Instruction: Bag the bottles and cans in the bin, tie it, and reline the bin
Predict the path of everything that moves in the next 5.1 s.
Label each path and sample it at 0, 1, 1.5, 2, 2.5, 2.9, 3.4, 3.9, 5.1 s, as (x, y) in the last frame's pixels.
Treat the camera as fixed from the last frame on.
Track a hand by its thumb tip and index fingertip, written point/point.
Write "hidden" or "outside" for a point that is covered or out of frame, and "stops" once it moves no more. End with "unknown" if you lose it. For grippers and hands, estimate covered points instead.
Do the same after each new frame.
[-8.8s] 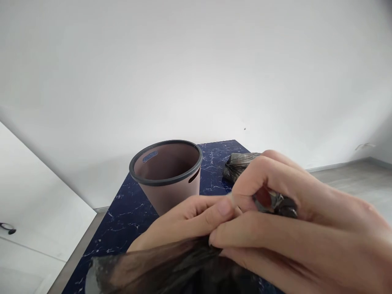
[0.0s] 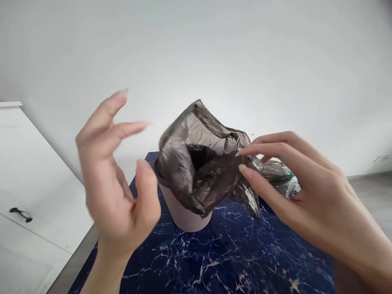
mauve plastic waste bin: (184, 208) (189, 209) (189, 207) (207, 216) (205, 217) (206, 215) (216, 206) (259, 220) (333, 215)
empty black bin liner: (205, 162) (187, 176) (192, 182) (211, 204) (206, 204) (210, 207) (225, 193) (275, 205) (349, 199)
left hand: (145, 156)/(156, 130) (148, 164)/(151, 164) (164, 160)/(158, 150) (170, 151)/(167, 158) (162, 151)/(160, 149) (179, 233)/(179, 146) (199, 218)/(191, 157) (222, 244)/(222, 181) (197, 212)/(198, 211)
right hand: (251, 169)/(239, 157) (220, 243)/(211, 232) (218, 162)/(220, 147) (227, 150)/(227, 160) (231, 160)/(232, 158) (222, 173)/(214, 153) (246, 169)/(245, 153) (322, 195)/(304, 158) (242, 211)/(240, 190)

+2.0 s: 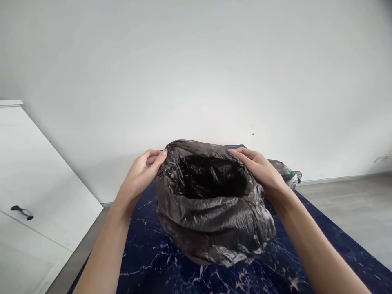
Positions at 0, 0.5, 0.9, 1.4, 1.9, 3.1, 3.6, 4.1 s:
mauve plastic waste bin: (207, 214) (205, 216) (206, 214) (216, 205) (258, 218) (330, 212) stops
empty black bin liner: (211, 203) (206, 202) (210, 206) (225, 191) (272, 202) (344, 197) stops
translucent black bag of bottles and cans: (283, 174) (283, 174) (283, 174) (283, 174) (283, 174) (283, 174) (260, 181) (226, 188)
left hand: (171, 150)/(168, 157) (163, 150)/(160, 148) (180, 231)/(179, 145) (199, 217)/(191, 156) (222, 242)/(222, 180) (197, 210)/(198, 210) (197, 211)/(199, 211) (194, 207)/(195, 207)
right hand: (228, 149)/(227, 159) (231, 159)/(232, 157) (222, 172)/(215, 152) (246, 168)/(245, 153) (321, 194)/(303, 157) (242, 210)/(240, 189) (239, 188)/(241, 177) (197, 196)/(191, 182)

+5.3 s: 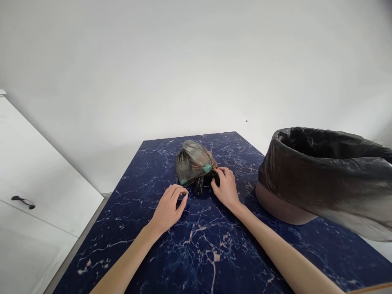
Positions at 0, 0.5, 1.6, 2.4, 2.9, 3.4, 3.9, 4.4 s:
translucent black bag of bottles and cans: (196, 165) (193, 168) (181, 159) (178, 163) (182, 168) (176, 169) (175, 176) (173, 177)
left hand: (187, 196)/(189, 196) (186, 196)/(189, 189) (180, 191)/(175, 188) (183, 194)/(185, 199) (175, 191)/(172, 184) (163, 182)/(152, 182) (148, 176)/(148, 183) unknown
right hand: (215, 178)/(212, 171) (197, 194)/(198, 190) (201, 188)/(196, 195) (213, 182)/(219, 182) (220, 190)/(213, 184) (222, 188)/(211, 182) (221, 176)/(217, 174) (218, 178)/(216, 176)

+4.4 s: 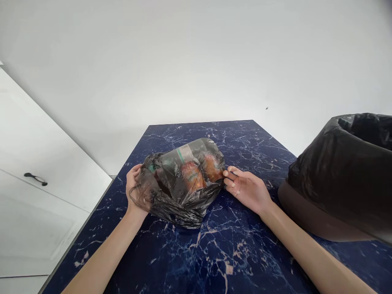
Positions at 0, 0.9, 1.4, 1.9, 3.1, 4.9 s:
translucent black bag of bottles and cans: (182, 180) (178, 177) (179, 175) (176, 180) (174, 181) (184, 175)
clear water bottle with teal cap: (181, 158) (180, 161) (178, 162) (161, 171) (97, 176) (95, 179)
right hand: (235, 173)/(232, 171) (232, 175)/(230, 174) (220, 174)/(225, 165) (221, 173)/(223, 167) (222, 174)/(222, 170) (221, 174)/(221, 169)

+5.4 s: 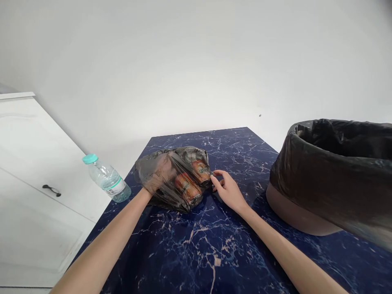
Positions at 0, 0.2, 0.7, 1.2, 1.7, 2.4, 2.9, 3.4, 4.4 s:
translucent black bag of bottles and cans: (176, 178) (179, 180) (185, 184) (194, 188) (197, 193) (197, 198) (197, 198) (201, 198) (202, 198)
clear water bottle with teal cap: hidden hidden (193, 167) (177, 171) (130, 195) (88, 205) (99, 195) stops
right hand: (212, 177)/(213, 174) (213, 176)/(213, 173) (216, 172)/(224, 171) (238, 164)/(238, 170) (243, 165)/(242, 169) (240, 166)/(240, 171) (238, 166)/(239, 171) (238, 166)/(238, 171) (240, 165)/(240, 168)

